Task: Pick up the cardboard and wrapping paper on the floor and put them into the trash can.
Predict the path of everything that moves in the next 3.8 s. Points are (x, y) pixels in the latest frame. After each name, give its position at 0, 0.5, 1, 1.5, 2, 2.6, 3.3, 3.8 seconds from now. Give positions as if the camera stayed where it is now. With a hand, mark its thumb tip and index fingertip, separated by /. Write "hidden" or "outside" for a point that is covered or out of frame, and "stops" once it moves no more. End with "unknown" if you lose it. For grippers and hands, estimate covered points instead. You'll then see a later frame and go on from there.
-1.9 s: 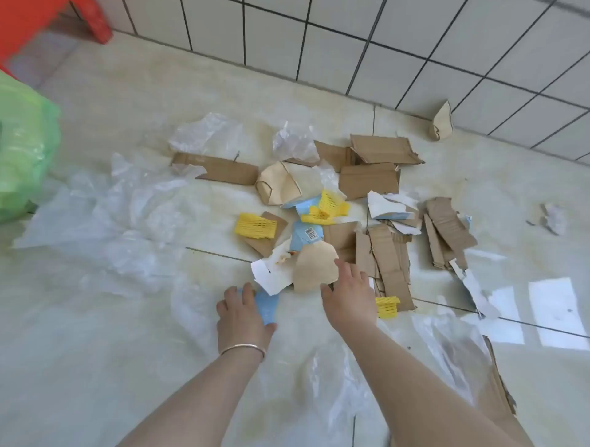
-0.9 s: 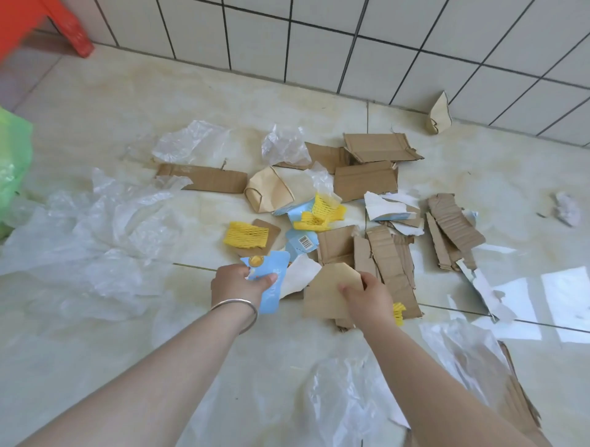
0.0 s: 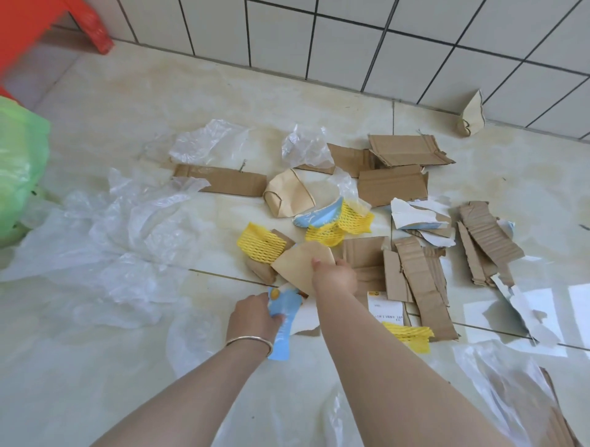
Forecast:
blue wrapping paper piece: (283, 321) (250, 349) outside outside hidden hidden hidden hidden
torn white card piece: (306, 315) (279, 347) hidden hidden hidden hidden hidden hidden
flattened tan paper cup: (301, 265) (317, 271) (133, 200) outside outside hidden hidden hidden
blue paper scrap with barcode: (310, 278) (303, 292) (101, 236) hidden hidden hidden hidden hidden
left hand: (281, 308)/(267, 300) (252, 335)/(246, 334) outside outside outside outside (404, 363)/(425, 377) (404, 360)/(422, 365)
right hand: (318, 256)/(327, 260) (326, 267)/(331, 272) (136, 197)/(165, 186) outside outside (126, 170)/(95, 178) outside outside

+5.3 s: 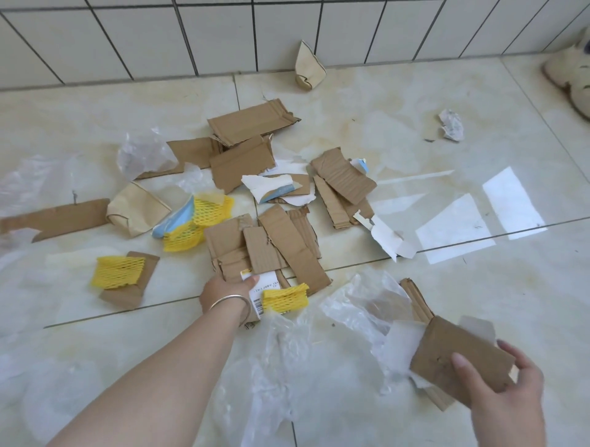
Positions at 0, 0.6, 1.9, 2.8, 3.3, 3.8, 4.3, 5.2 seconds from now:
small square cardboard piece: (458, 359) (272, 250) outside hidden hidden hidden hidden hidden
white paper scrap: (406, 348) (255, 270) outside hidden hidden hidden hidden hidden
cardboard with white shipping label: (236, 263) (175, 280) outside hidden hidden hidden hidden hidden
creased cardboard strip: (294, 249) (289, 219) outside hidden hidden hidden hidden hidden
large folded cardboard piece: (422, 309) (422, 309) (422, 309) (422, 309) (422, 309) (425, 341) (437, 339) (371, 238)
ribbed cardboard piece: hidden hidden hidden (291, 241) (291, 241) (291, 241) (296, 246) (306, 205)
left hand: (256, 275)/(230, 283) (171, 283)/(169, 291) outside outside (304, 251)/(311, 228) (250, 260)/(259, 250) (288, 245)/(273, 219) (306, 188)/(307, 197)
right hand: (450, 355)/(486, 339) (278, 241)/(291, 235) outside outside (552, 304)/(527, 286) (446, 338)/(448, 313) (431, 335)/(439, 334) (373, 226)/(387, 224)

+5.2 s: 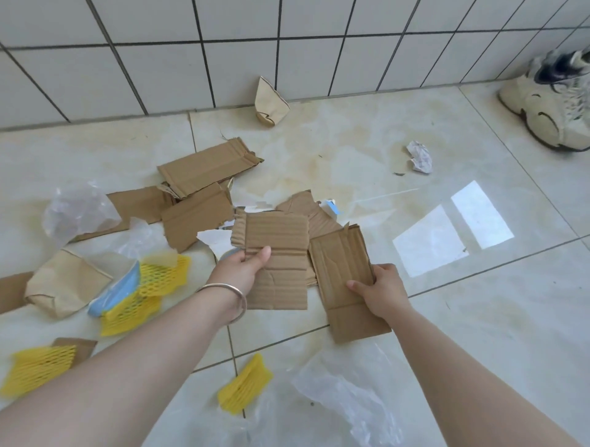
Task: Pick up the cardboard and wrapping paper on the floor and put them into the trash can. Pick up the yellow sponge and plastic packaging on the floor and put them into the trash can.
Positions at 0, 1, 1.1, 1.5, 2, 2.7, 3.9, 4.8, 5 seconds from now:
large folded cardboard piece: (348, 284) (398, 291) (398, 263) (341, 271) outside hidden hidden hidden hidden
ribbed cardboard piece: (274, 260) (285, 258) (283, 265) (268, 293) outside hidden outside hidden hidden
bunch of torn cardboard strips: (309, 214) (327, 253) (325, 261) (291, 238) outside hidden hidden hidden hidden
left hand: (270, 246)/(272, 258) (288, 251)/(264, 252) (283, 257)/(256, 254) (266, 288)/(265, 288) outside unknown
right hand: (349, 277)/(364, 271) (395, 292)/(396, 284) (395, 266)/(393, 261) (340, 267)/(342, 261) outside/(60, 260) unknown

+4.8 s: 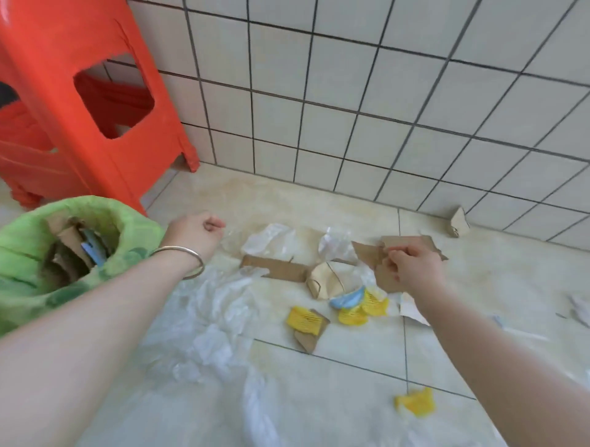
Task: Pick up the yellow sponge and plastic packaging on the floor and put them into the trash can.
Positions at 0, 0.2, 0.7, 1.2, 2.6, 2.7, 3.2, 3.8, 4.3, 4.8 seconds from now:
small cardboard scrap: (312, 334) (312, 334) (312, 334) (321, 336) (313, 289) (321, 287) (339, 247) (394, 218) (395, 241) (331, 210)
long narrow cardboard strip: (275, 268) (275, 268) (275, 268) (275, 268) (276, 281) (285, 284) (324, 285) (382, 252) (391, 275) (342, 251)
crushed tan paper cup: (330, 279) (330, 279) (330, 279) (325, 280) (373, 261) (373, 261) (453, 249) (418, 318) (409, 320) (404, 246)
torn white and brown card: (414, 309) (414, 309) (414, 309) (414, 309) (414, 309) (414, 309) (414, 309) (425, 334) (422, 342) (426, 279)
left hand: (217, 230)/(224, 226) (273, 266)/(282, 264) (286, 332)/(281, 335) (313, 328)/(299, 323) (303, 273)/(305, 273) (311, 273)/(312, 271) (336, 250)/(332, 241) (402, 232)/(398, 231) (408, 254)/(405, 254) (346, 223)/(346, 224)
right hand: (393, 256)/(382, 253) (432, 298)/(423, 295) (367, 314)/(360, 312) (334, 280)/(340, 269) (374, 265)/(374, 264) (374, 265)/(375, 264) (451, 255)/(451, 254) (427, 313)/(423, 303) (421, 318)/(422, 304) (407, 249)/(410, 247)

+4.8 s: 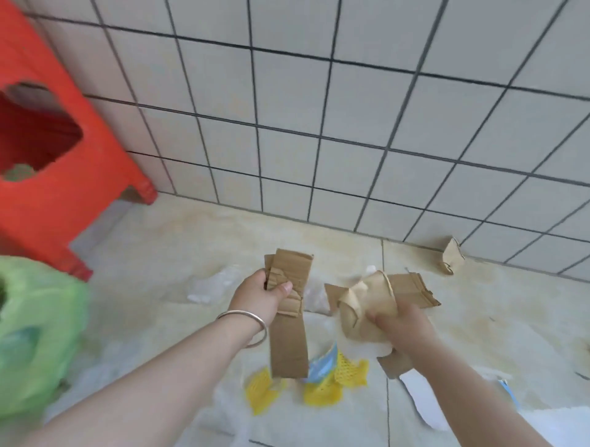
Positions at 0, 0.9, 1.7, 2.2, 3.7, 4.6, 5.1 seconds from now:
long narrow cardboard strip: (289, 315) outside outside hidden hidden hidden hidden
crushed tan paper cup: (368, 306) outside outside hidden hidden hidden hidden
torn white and brown card: (392, 359) outside hidden hidden hidden hidden hidden
rounded torn white paper: (426, 398) (426, 398) (426, 398) (426, 398) (422, 382) (435, 389) (479, 350)
small white and blue paper scrap: (482, 386) (482, 386) (482, 386) (482, 386) (482, 386) (482, 386) (470, 392)
rectangular cardboard piece: (384, 329) (384, 329) (384, 329) (384, 329) (384, 329) (389, 334) (402, 326)
left hand: (289, 283)/(288, 285) outside outside outside (367, 410)/(376, 407) (387, 338)/(383, 308) (403, 313)/(394, 305)
right hand: (371, 312)/(374, 310) outside outside outside/(9, 311) (429, 386)/(438, 372) (434, 400)/(457, 378) (477, 349)/(499, 365)

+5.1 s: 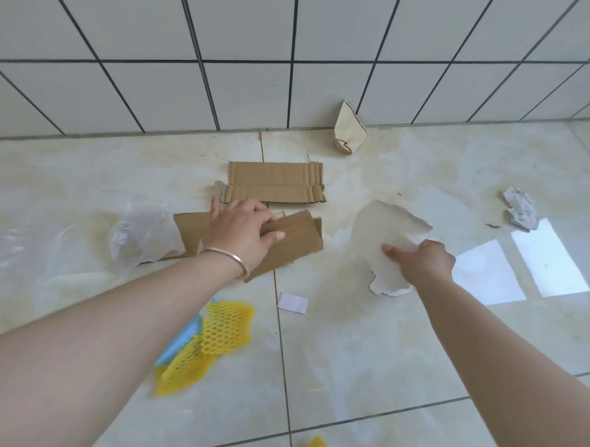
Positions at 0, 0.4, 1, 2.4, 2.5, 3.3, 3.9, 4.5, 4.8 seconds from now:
rounded torn white paper: (387, 240) (379, 274) (300, 292) hidden hidden outside hidden hidden hidden
small white and blue paper scrap: (387, 287) (364, 305) (292, 329) hidden hidden hidden hidden hidden hidden
rectangular cardboard piece: (288, 241) (279, 262) (236, 204) hidden hidden hidden hidden hidden hidden
left hand: (283, 225)/(275, 216) (280, 243)/(271, 238) (222, 183)/(212, 192) unknown
right hand: (385, 239)/(413, 249) (379, 279)/(397, 281) (302, 295)/(315, 280) unknown

